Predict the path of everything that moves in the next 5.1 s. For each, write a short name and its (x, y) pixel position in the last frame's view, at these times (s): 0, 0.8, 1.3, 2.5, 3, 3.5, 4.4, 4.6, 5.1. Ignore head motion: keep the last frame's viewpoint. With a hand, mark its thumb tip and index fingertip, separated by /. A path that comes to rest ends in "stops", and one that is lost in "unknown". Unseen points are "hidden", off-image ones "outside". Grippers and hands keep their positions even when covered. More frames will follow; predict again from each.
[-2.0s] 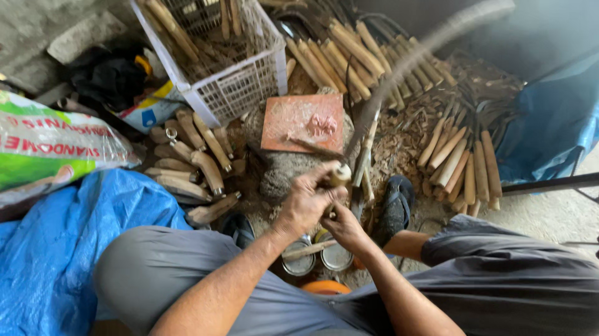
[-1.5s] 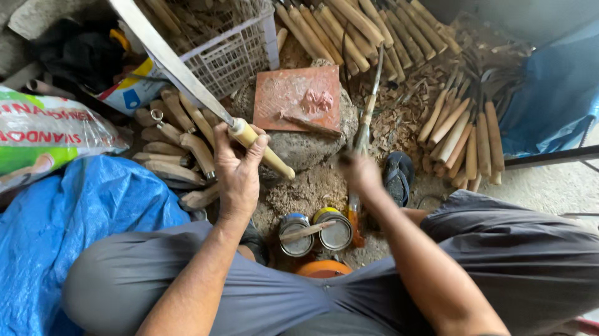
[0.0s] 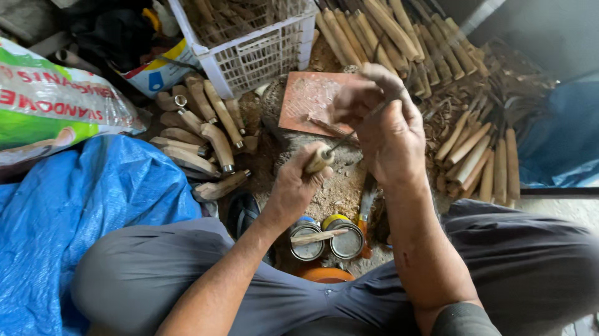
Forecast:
wooden tool handle: (316, 162) (343, 214) (273, 170) (283, 120) (296, 130) (304, 135) (273, 111) stops
curved sickle blade: (388, 98) hidden (349, 99) (290, 120) stops
thin metal putty spatula: (328, 127) (328, 127) (328, 127) (331, 123) (357, 134) (353, 136) (327, 122) (326, 120) (326, 124)
left hand: (332, 170)/(328, 150) (368, 222)/(361, 218) (278, 142)/(269, 138) (302, 116)/(293, 116) (319, 125)/(314, 115) (327, 134)/(326, 118) (296, 105)/(288, 103) stops
right hand: (398, 108)/(369, 85) (486, 116)/(441, 133) (341, 118)/(345, 114) (329, 120)/(330, 115) (360, 138)/(355, 121) (357, 145)/(350, 131) (337, 126)/(328, 119) (334, 121)/(324, 114) (331, 127)/(325, 118)

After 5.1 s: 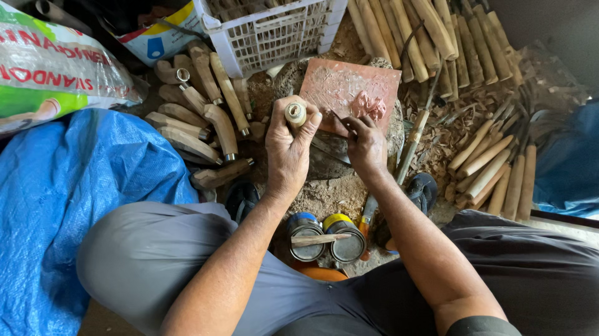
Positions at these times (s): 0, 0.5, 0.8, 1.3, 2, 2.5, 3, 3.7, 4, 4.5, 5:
wooden tool handle: (294, 117) (308, 119) (321, 126) (324, 132) (347, 141) (349, 142) (342, 134) (341, 138) (293, 110) (278, 117) (281, 129)
curved sickle blade: (318, 151) (318, 151) (318, 151) (318, 151) (318, 151) (318, 151) (318, 151) (318, 151) (318, 151) (318, 151) (310, 177)
thin metal putty spatula: (343, 123) (362, 115) (369, 133) (370, 145) (398, 153) (399, 147) (386, 146) (380, 146) (369, 141) (357, 133) (371, 141)
left hand: (319, 113)/(310, 111) (329, 119)/(321, 115) (342, 126)/(336, 111) (344, 132)/(342, 117) (363, 144)/(357, 133) (366, 142)/(358, 134) (362, 139)/(351, 133) (357, 140)/(353, 133) (314, 110)/(299, 107) (296, 119)/(287, 104) (299, 130)/(289, 124)
right hand: (351, 131)/(346, 119) (365, 131)/(367, 107) (373, 149)/(371, 127) (377, 161)/(368, 144) (412, 170)/(402, 152) (425, 161)/(408, 148) (390, 162)/(391, 138) (388, 162)/(385, 149) (374, 148)/(372, 135) (350, 133)/(349, 126) (330, 155)/(329, 144)

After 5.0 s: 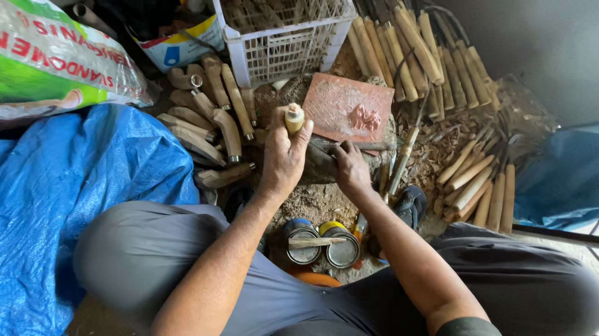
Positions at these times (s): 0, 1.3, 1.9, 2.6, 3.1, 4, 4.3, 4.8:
wooden tool handle: (294, 120) (362, 160) stops
curved sickle blade: (323, 152) (504, 150) (501, 144) (503, 140) (482, 147) (471, 137) (489, 144) (487, 144)
left hand: (309, 122)/(301, 117) (376, 167)/(368, 158) (377, 166)/(368, 157) (377, 167)/(368, 159) (379, 167)/(371, 158) (377, 168)/(368, 160) stops
right hand: (331, 157)/(330, 147) (414, 157)/(422, 153) (432, 156)/(433, 155) (447, 158)/(450, 155) (435, 160)/(437, 157) (436, 158)/(437, 154) (453, 159)/(453, 158) (440, 158)/(440, 155)

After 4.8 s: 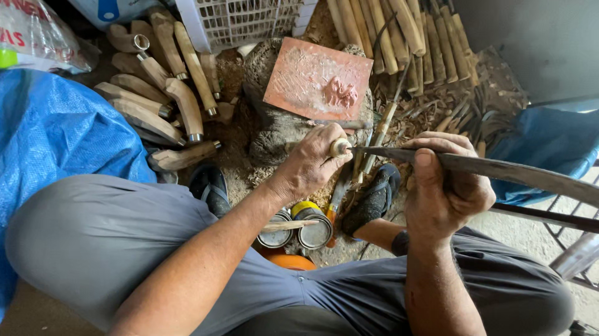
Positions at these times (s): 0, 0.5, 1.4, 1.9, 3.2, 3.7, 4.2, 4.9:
wooden tool handle: (336, 147) (337, 151) (346, 157) (341, 151) (340, 151) (341, 157) (340, 155) (342, 159)
curved sickle blade: (501, 170) (523, 189) (504, 173) (508, 186) (503, 197) (509, 181) (500, 201) (508, 179)
left hand: (351, 155)/(339, 147) (350, 160)/(340, 151) (359, 168)/(347, 159) (358, 162)/(345, 153) (353, 162)/(343, 150) (354, 167)/(347, 151) (357, 167)/(344, 157) (363, 174)/(348, 162)
right hand: (422, 152)/(422, 149) (436, 160)/(447, 158) (419, 156)/(426, 154) (465, 168)/(471, 160) (455, 173)/(457, 169) (463, 174)/(463, 163) (452, 182)/(455, 173) (475, 175)/(471, 164)

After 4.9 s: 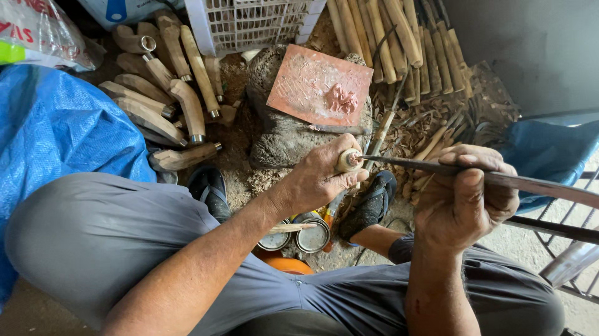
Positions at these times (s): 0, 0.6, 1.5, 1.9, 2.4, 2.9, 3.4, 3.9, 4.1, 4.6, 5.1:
curved sickle blade: (505, 180) (536, 206) (512, 210) (510, 198) (519, 198) (512, 193) (511, 194) (504, 193) (505, 208) (501, 200) (502, 212)
left hand: (366, 175)/(352, 163) (364, 175)/(349, 168) (361, 179)/(352, 172) (359, 177)/(348, 166) (363, 176)/(351, 167) (363, 180)/(351, 169) (364, 178)/(353, 170) (360, 176)/(351, 164) (360, 172)/(348, 163) (359, 172)/(348, 164) (352, 174)/(348, 158)
right hand: (474, 176)/(471, 166) (527, 195)/(521, 185) (460, 196)/(462, 185) (466, 182)/(465, 174) (485, 184)/(486, 175) (482, 182)/(478, 174) (479, 183)/(479, 173) (460, 179)/(460, 172) (466, 191)/(468, 181) (449, 184)/(450, 174) (434, 186)/(445, 175)

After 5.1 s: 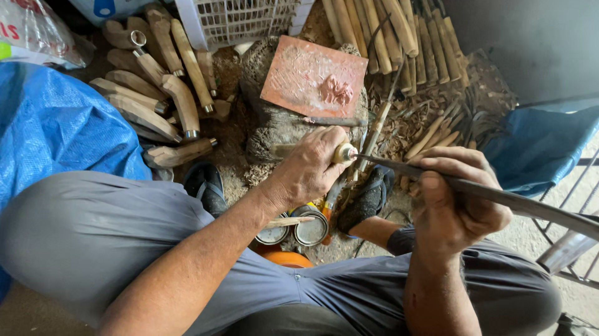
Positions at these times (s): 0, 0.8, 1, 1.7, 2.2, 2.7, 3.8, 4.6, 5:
wooden tool handle: (335, 153) (325, 150) (325, 149) (307, 122) (282, 101) (286, 99) (289, 100) (293, 101) (296, 102)
curved sickle blade: (496, 196) (472, 162) (471, 175) (471, 139) (410, 110) (398, 102) (403, 104) (397, 107) (411, 94)
left hand: (347, 164)/(342, 148) (341, 157)/(337, 145) (341, 157)/(334, 146) (325, 124)/(315, 127) (300, 107)/(290, 104) (302, 106)/(291, 101) (305, 107)/(292, 101) (308, 108)/(296, 102) (311, 109)/(301, 102)
right hand: (427, 173)/(438, 161) (392, 152)/(397, 145) (380, 155)/(384, 151) (413, 122)/(417, 115) (377, 99)/(381, 95) (371, 89)/(375, 85) (376, 91)/(380, 90) (368, 94)/(372, 92) (394, 88)/(393, 85)

